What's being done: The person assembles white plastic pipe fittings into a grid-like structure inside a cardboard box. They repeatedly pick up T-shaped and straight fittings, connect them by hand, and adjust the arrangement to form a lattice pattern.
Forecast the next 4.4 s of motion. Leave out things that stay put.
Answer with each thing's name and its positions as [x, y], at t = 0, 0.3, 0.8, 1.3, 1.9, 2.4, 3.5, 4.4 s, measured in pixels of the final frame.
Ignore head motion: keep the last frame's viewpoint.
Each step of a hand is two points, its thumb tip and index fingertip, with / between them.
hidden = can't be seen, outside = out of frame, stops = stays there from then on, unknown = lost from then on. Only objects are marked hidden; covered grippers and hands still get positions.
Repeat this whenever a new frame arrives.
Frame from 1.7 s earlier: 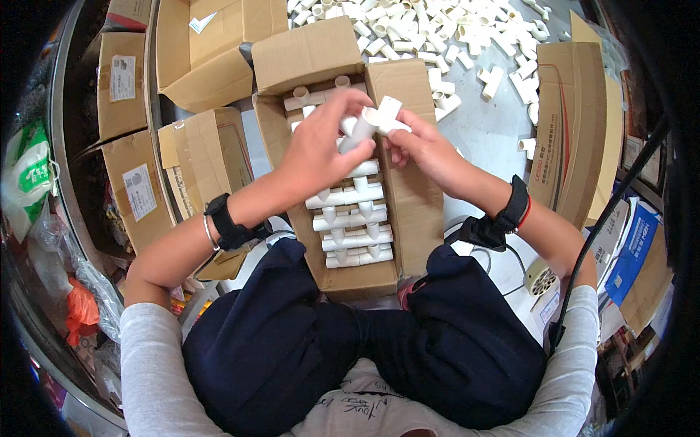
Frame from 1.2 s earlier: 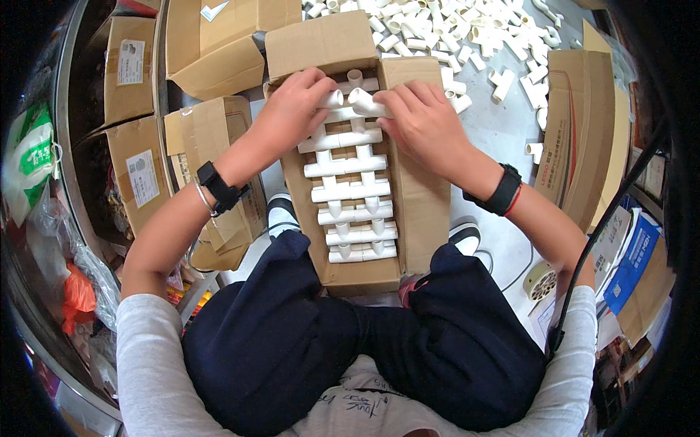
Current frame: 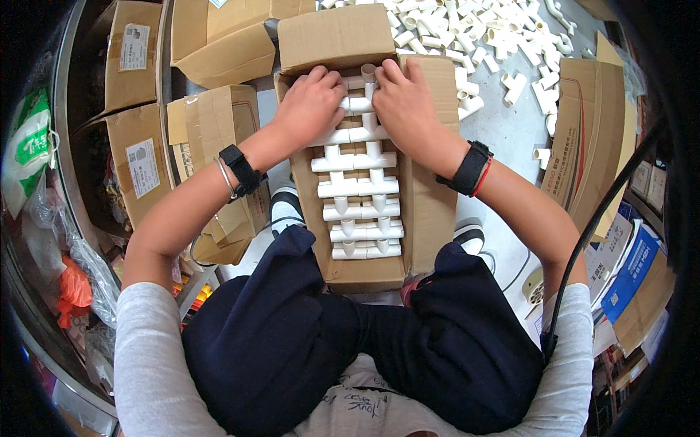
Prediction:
white plastic T fitting: hidden hidden hidden hidden hidden hidden [458, 112] [472, 76]
left hand: [338, 109]/[339, 93] [337, 111]/[338, 97] [325, 107]/[331, 81] [313, 114]/[320, 89] [311, 115]/[322, 88] [318, 115]/[329, 88] [338, 148]/[339, 141] [343, 118]/[346, 109]
right hand: [385, 104]/[387, 97] [388, 103]/[388, 97] [390, 104]/[389, 97] [389, 107]/[389, 99] [387, 103]/[388, 98] [386, 106]/[380, 90] [472, 119]/[473, 101] [474, 98]/[487, 91]

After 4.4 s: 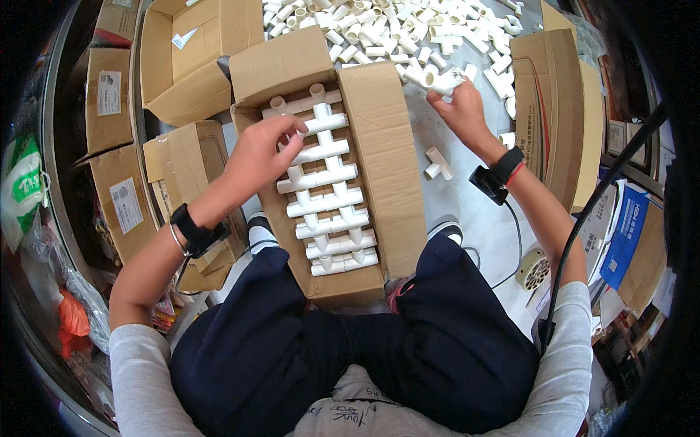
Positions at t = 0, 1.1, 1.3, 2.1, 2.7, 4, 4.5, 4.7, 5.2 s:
white plastic T fitting: [421, 76] [284, 104] [282, 105] [291, 117] [294, 118] [267, 121] [267, 121] [267, 120] [269, 113]
white plastic T fitting: [447, 82] [321, 110] [319, 116] [320, 117] [321, 117] [306, 93] stops
left hand: [298, 139]/[301, 130] [275, 116]/[277, 97] [275, 117]/[275, 99] [267, 130]/[270, 109] [278, 125]/[278, 106] [261, 126]/[250, 113] [261, 126]/[249, 114] [262, 125]/[249, 114] [262, 119]/[250, 109]
right hand: [426, 97]/[438, 88] [342, 122]/[339, 101] [342, 124]/[339, 103] [343, 128]/[343, 112] [343, 129]/[342, 112] [335, 92]/[339, 98] [329, 85]/[335, 88] stops

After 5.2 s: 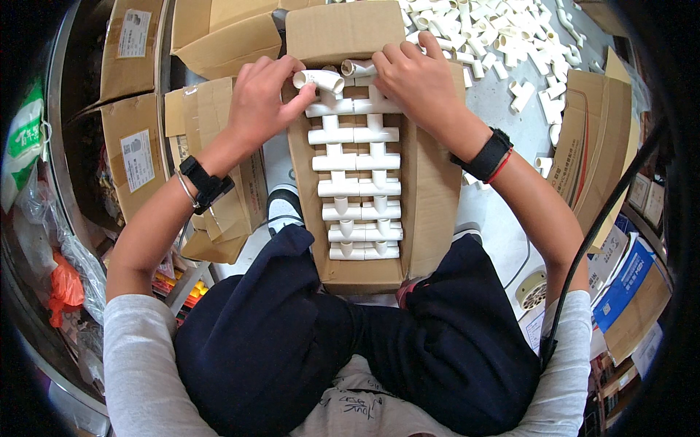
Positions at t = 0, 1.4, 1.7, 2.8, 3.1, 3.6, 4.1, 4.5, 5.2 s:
white plastic T fitting: [319, 82] [331, 73] [331, 71] [329, 71] [317, 65] [314, 81] [311, 89] stops
white plastic T fitting: [359, 69] [360, 67] [361, 66] [366, 68] [377, 67] [371, 70] [358, 69] [353, 70] [350, 68]
left hand: [311, 87]/[299, 73] [321, 84]/[308, 66] [322, 84]/[308, 67] [319, 83]/[307, 68] [312, 76]/[296, 59] [307, 89]/[299, 74] [303, 97]/[296, 81] stops
right hand: [391, 67]/[392, 70] [389, 70]/[386, 71] [392, 70]/[391, 77] [386, 74]/[387, 65] [390, 74]/[388, 56] [391, 75]/[383, 60] [384, 69]/[382, 68] [384, 72]/[378, 68] [377, 76]/[378, 70]

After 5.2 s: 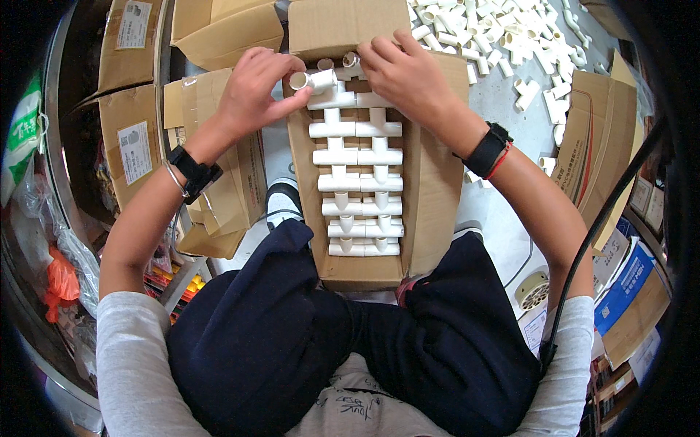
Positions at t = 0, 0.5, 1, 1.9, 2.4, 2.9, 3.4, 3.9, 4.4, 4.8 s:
white plastic T fitting: [314, 81] [301, 64] [303, 67] [311, 68] [310, 69] [390, 129] [416, 193] [420, 188] stops
white plastic T fitting: [353, 61] [345, 64] [363, 63] [354, 74] [357, 73] [433, 146] [451, 205] [449, 200] [447, 201] [452, 193]
left hand: [305, 87]/[298, 71] [293, 72]/[283, 54] [294, 73]/[284, 56] [302, 75]/[291, 56] [301, 75]/[290, 56] [374, 127]/[361, 110] [413, 177]/[403, 163] [340, 77]/[338, 74] [339, 73]/[346, 66] [387, 115]/[390, 99]
right hand: [380, 69]/[382, 63] [372, 68]/[378, 66] [382, 75]/[383, 60] [371, 84]/[373, 82] [370, 86]/[374, 79] [420, 109]/[432, 120] [422, 190]/[417, 184] [424, 186]/[419, 181] [423, 187]/[419, 183] [424, 186]/[426, 176]

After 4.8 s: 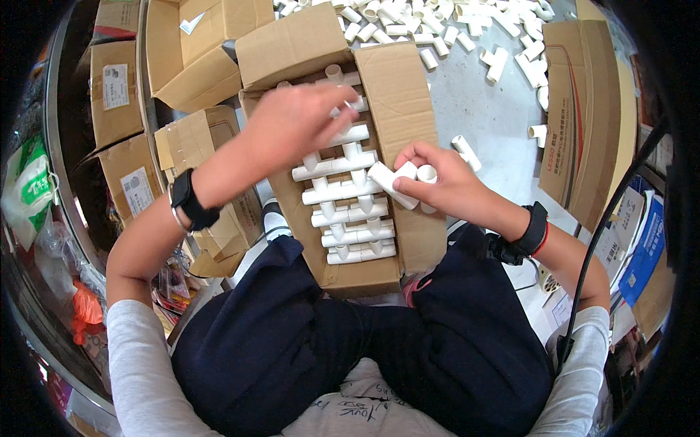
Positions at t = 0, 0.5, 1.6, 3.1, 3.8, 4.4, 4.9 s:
white plastic T fitting: [394, 184] [342, 139] [308, 89] [314, 88] [317, 89] [314, 89] [306, 87]
white plastic T fitting: [428, 184] [415, 159] [427, 185] stops
left hand: [345, 121]/[347, 105] [330, 145]/[332, 126] [291, 98]/[296, 81] [299, 96]/[302, 79] [299, 99]/[304, 83] [297, 99]/[302, 80] [285, 100]/[289, 80]
right hand: [396, 183]/[399, 172] [385, 165]/[393, 142] [407, 187]/[409, 170] [411, 188]/[411, 173] stops

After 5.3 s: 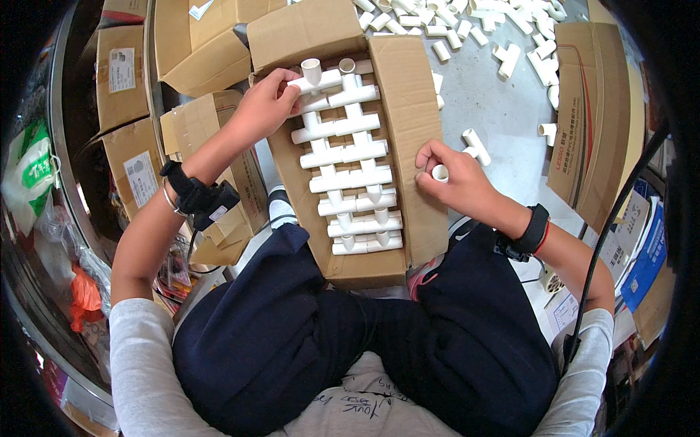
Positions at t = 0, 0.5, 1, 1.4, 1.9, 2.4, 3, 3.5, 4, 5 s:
white plastic T fitting: [314, 80] [337, 111] [349, 137] [353, 126] [376, 166] [384, 179] stops
white plastic T fitting: [441, 174] [443, 174] [414, 155] [386, 138] [411, 178] [417, 192] stops
left hand: [295, 87]/[296, 81] [316, 117]/[324, 114] [332, 130]/[340, 133] [332, 119]/[347, 124] [335, 60]/[340, 76] [334, 57]/[332, 73] [337, 66]/[337, 83] [326, 74]/[334, 81] [326, 75]/[332, 75] [327, 69]/[339, 84]
right hand: [422, 177]/[424, 164] [423, 173]/[426, 164] [371, 141]/[366, 112] [365, 144]/[358, 101] [391, 181]/[380, 140] [398, 194]/[385, 155] stops

